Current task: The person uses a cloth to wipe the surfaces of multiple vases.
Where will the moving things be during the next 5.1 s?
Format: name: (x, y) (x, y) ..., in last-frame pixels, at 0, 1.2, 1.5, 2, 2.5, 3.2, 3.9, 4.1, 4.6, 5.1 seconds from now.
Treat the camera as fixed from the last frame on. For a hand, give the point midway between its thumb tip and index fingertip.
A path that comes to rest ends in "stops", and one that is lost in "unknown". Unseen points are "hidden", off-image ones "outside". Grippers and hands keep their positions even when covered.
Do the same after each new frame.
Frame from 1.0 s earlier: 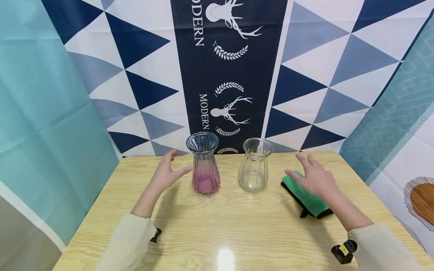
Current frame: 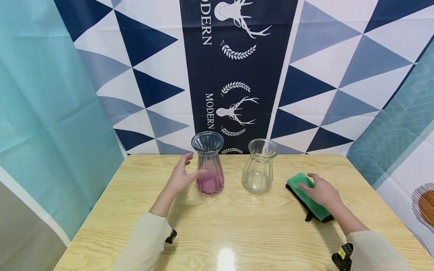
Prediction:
green cloth with black trim: (309, 198) (308, 199) (307, 199) (301, 198) (290, 196) (262, 191) (248, 181) (244, 179) (235, 175) (230, 175)
left hand: (206, 162) (211, 161) (212, 159) (212, 157) (213, 157) (213, 157) (213, 152) (213, 153) unknown
right hand: (311, 179) (311, 186) (306, 183) (296, 176) (283, 175) (258, 170) (247, 160) (245, 159) (239, 156) (234, 156)

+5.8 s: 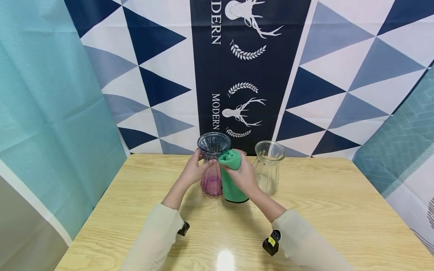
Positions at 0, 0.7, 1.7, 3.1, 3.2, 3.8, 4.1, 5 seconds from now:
green cloth with black trim: (233, 178) (240, 194) (235, 186) (232, 177) (231, 177) (241, 200) (242, 190) (239, 187)
right hand: (234, 158) (237, 173) (235, 167) (233, 155) (233, 154) (235, 178) (238, 168) (236, 168)

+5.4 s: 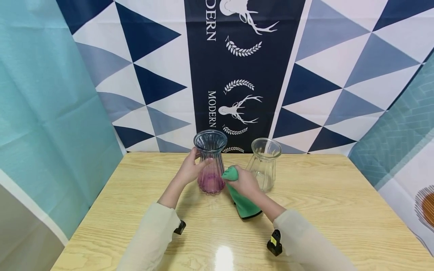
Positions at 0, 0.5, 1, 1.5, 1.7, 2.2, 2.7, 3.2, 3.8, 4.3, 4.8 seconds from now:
green cloth with black trim: (241, 195) (236, 174) (233, 176) (238, 189) (240, 194) (236, 177) (232, 175) (238, 190) (238, 183) (234, 172) (235, 183)
right hand: (235, 174) (235, 152) (231, 155) (234, 170) (234, 175) (236, 158) (232, 156) (234, 171) (236, 164) (234, 153) (233, 164)

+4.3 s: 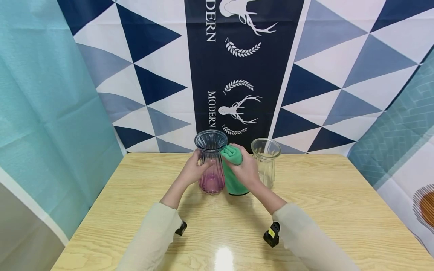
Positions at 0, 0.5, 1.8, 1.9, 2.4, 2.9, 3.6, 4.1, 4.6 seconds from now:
green cloth with black trim: (234, 172) (234, 183) (237, 179) (235, 176) (232, 174) (237, 189) (234, 169) (233, 176) (241, 193)
right hand: (234, 152) (232, 163) (235, 159) (235, 156) (232, 154) (234, 170) (236, 150) (232, 157) (236, 174)

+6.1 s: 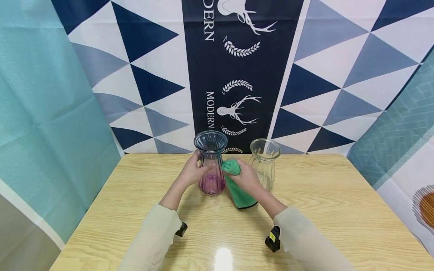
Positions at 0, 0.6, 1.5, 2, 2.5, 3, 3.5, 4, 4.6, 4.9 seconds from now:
green cloth with black trim: (237, 186) (239, 179) (236, 181) (241, 194) (237, 174) (235, 177) (242, 193) (243, 197) (237, 179) (237, 173)
right hand: (234, 167) (236, 160) (233, 161) (235, 173) (236, 155) (233, 157) (236, 174) (237, 178) (235, 159) (236, 152)

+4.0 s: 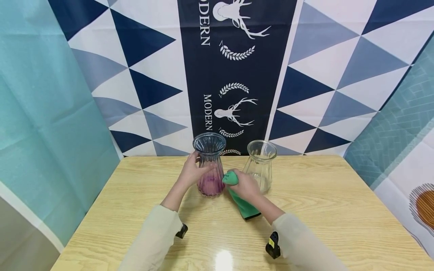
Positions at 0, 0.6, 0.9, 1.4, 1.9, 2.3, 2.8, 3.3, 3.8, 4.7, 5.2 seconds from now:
green cloth with black trim: (241, 197) (235, 180) (234, 173) (232, 175) (235, 184) (239, 192) (241, 196) (236, 186) (232, 174) (236, 186) (239, 193)
right hand: (235, 179) (232, 160) (233, 153) (232, 155) (231, 165) (233, 174) (234, 177) (232, 165) (232, 154) (233, 165) (235, 174)

